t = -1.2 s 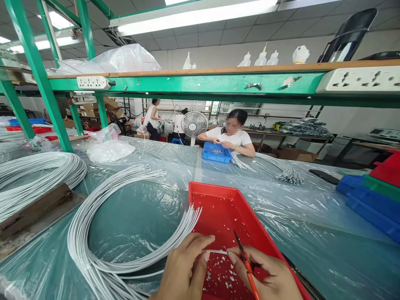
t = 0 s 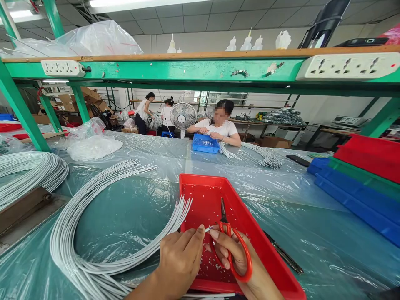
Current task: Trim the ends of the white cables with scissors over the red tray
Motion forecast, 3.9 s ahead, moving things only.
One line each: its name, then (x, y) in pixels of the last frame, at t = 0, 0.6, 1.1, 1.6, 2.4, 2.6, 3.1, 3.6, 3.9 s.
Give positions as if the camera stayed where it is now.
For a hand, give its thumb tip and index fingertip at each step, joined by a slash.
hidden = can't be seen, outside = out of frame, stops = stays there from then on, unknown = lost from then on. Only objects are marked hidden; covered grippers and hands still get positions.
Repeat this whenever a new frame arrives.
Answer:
orange-handled scissors: (231, 242) (232, 236) (230, 238) (228, 230) (230, 237) (228, 242) (233, 249) (236, 270) (238, 275)
single white cable: (206, 230) (205, 231) (207, 236) (206, 237) (208, 246) (192, 258) (207, 250) (210, 253) (212, 256)
left hand: (199, 238)/(206, 230) (201, 237)/(210, 234) (209, 233)/(218, 249) (208, 234)/(215, 246) (216, 278)/(235, 270) unknown
right hand: (212, 228)/(212, 238) (209, 231)/(217, 241) (207, 232)/(213, 237) (224, 228)/(232, 236) (208, 242)/(215, 246) (208, 239)/(214, 243) (209, 244)/(215, 246) (209, 266)/(205, 246) (210, 268)/(206, 251)

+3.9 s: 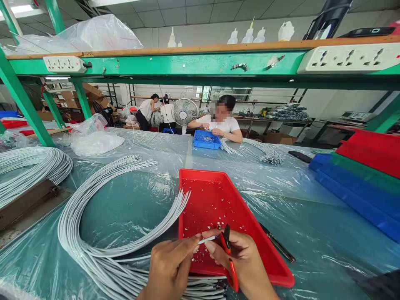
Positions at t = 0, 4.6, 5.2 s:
orange-handled scissors: (229, 257) hidden (219, 270)
single white cable: (206, 241) (178, 228) (183, 249)
left hand: (191, 248)/(206, 238) (184, 227)/(196, 241) (185, 241)/(195, 245)

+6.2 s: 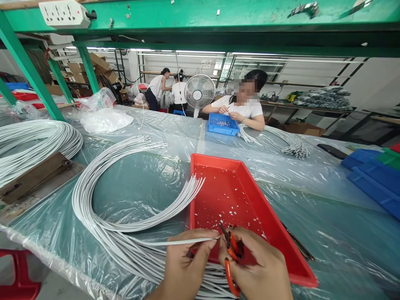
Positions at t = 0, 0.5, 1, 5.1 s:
orange-handled scissors: (232, 254) (248, 263) (240, 259) (291, 298)
single white cable: (200, 240) (202, 225) (204, 230) (221, 250)
left hand: (214, 240)/(219, 237) (216, 231)/(216, 229) (220, 235)/(221, 234) (240, 258)/(240, 266)
right hand: (228, 244)/(225, 245) (234, 245)/(234, 251) (233, 247)/(234, 256) (260, 289)/(260, 277)

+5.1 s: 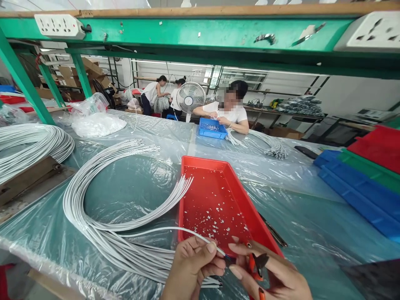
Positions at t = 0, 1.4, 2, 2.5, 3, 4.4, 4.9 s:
orange-handled scissors: (256, 268) hidden hidden (249, 250) (215, 197) (229, 229) (229, 228)
single white cable: (205, 240) (201, 250) (201, 250) (201, 250) hidden hidden hidden
single white cable: hidden hidden hidden hidden (200, 194) (209, 206) (210, 207)
curved bundle of white cables: (78, 216) (56, 229) (49, 220) (45, 210) (64, 198) (99, 201) (99, 201)
left hand: (217, 241)/(218, 250) (172, 209)/(170, 199) (166, 218)/(168, 207) (176, 228)/(184, 216) (189, 233)/(198, 226) (212, 205)/(215, 205) (214, 208)/(218, 215)

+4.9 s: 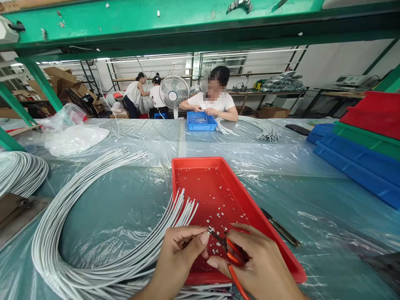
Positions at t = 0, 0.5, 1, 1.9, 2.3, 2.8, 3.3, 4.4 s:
orange-handled scissors: (233, 257) (234, 257) (235, 262) (236, 264) (234, 262) (246, 260) (243, 255) (239, 257)
single white cable: (205, 233) (206, 235) (206, 237) (206, 235) (206, 239) (207, 237) (208, 239) (206, 244)
left hand: (209, 235)/(216, 241) (211, 234)/(213, 254) (207, 242)/(214, 244) (203, 247)/(215, 242) (208, 239)/(214, 256) (210, 237)/(212, 238) (209, 237)/(215, 251) (209, 244)/(215, 252)
right hand: (209, 255)/(242, 263) (215, 252)/(246, 263) (211, 262)/(243, 271) (210, 266)/(247, 275) (217, 251)/(247, 266) (220, 242)/(227, 252) (211, 247)/(209, 244) (210, 249)/(208, 244)

